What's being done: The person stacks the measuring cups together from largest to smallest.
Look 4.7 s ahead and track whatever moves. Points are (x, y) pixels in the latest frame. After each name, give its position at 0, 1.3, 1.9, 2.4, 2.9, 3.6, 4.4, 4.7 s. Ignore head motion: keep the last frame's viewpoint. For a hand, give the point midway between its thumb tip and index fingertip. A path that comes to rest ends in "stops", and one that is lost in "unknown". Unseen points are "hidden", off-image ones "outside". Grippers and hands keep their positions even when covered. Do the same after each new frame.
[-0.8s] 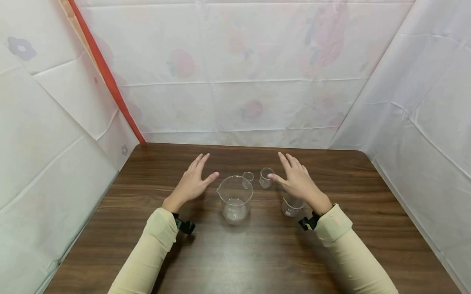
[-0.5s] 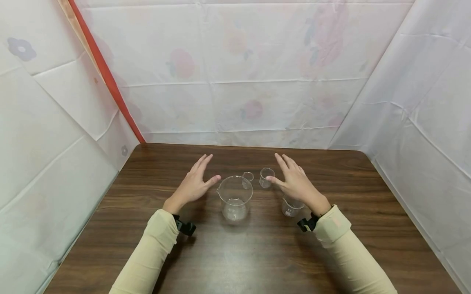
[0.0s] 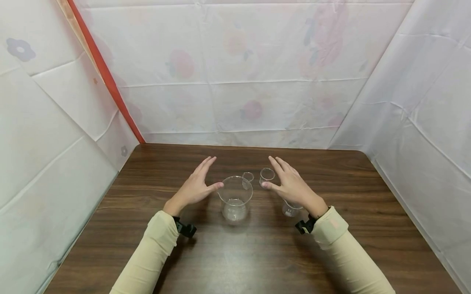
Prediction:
left hand: (214, 170) (220, 184) (223, 191) (224, 194) (224, 195) (226, 197) stops
right hand: (259, 170) (248, 181) (243, 188) (239, 191) (236, 193) (235, 195) stops

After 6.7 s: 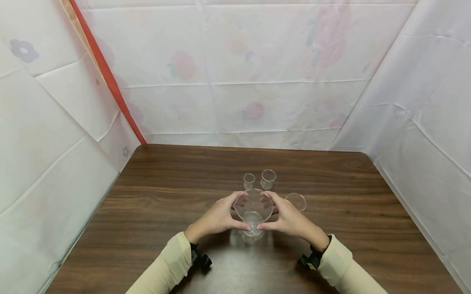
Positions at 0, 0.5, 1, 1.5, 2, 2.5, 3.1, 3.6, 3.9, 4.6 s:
right hand: (253, 211) (253, 214) (253, 214) (253, 214) (254, 212) (256, 210) (261, 201) (269, 192) (272, 191) (277, 193)

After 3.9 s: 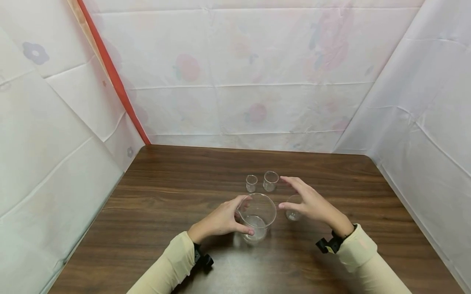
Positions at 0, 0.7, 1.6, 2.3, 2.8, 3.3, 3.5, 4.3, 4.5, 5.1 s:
right hand: (274, 192) (279, 194) (286, 202) (287, 205) (288, 206) (287, 205) (287, 205) (289, 204) (289, 202) (289, 199)

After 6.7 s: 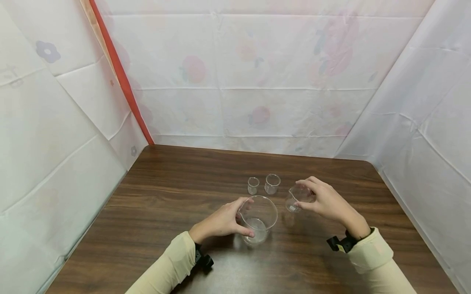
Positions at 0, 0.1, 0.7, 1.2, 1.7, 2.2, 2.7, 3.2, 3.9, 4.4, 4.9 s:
medium glass beaker: (297, 199) (297, 198) (296, 193) (294, 190) (291, 188) (287, 188) (282, 189) (276, 192) (268, 197) (265, 201) (261, 206)
right hand: (290, 195) (290, 194) (289, 189) (287, 187) (284, 185) (280, 186) (275, 187) (267, 190) (258, 195) (254, 199) (251, 205)

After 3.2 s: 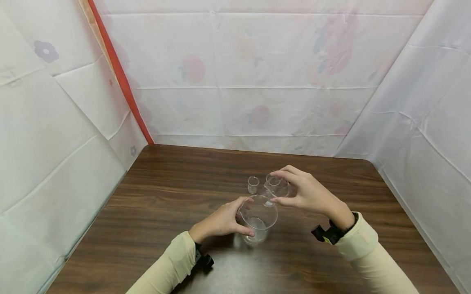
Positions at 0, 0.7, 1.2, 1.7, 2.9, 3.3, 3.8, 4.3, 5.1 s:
medium glass beaker: (275, 191) (267, 196) (264, 201) (260, 206) (257, 213) (255, 216) (254, 219) (254, 223) (255, 225)
right hand: (266, 190) (257, 194) (253, 199) (250, 204) (246, 211) (245, 214) (244, 218) stops

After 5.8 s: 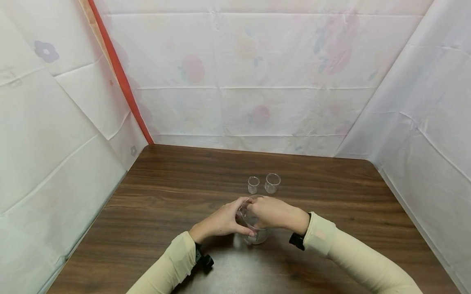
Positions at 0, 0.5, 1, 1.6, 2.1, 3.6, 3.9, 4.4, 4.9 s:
right hand: (246, 223) (248, 223) (243, 219) (241, 217) (242, 213) (245, 189) (248, 184) (252, 179) (256, 176)

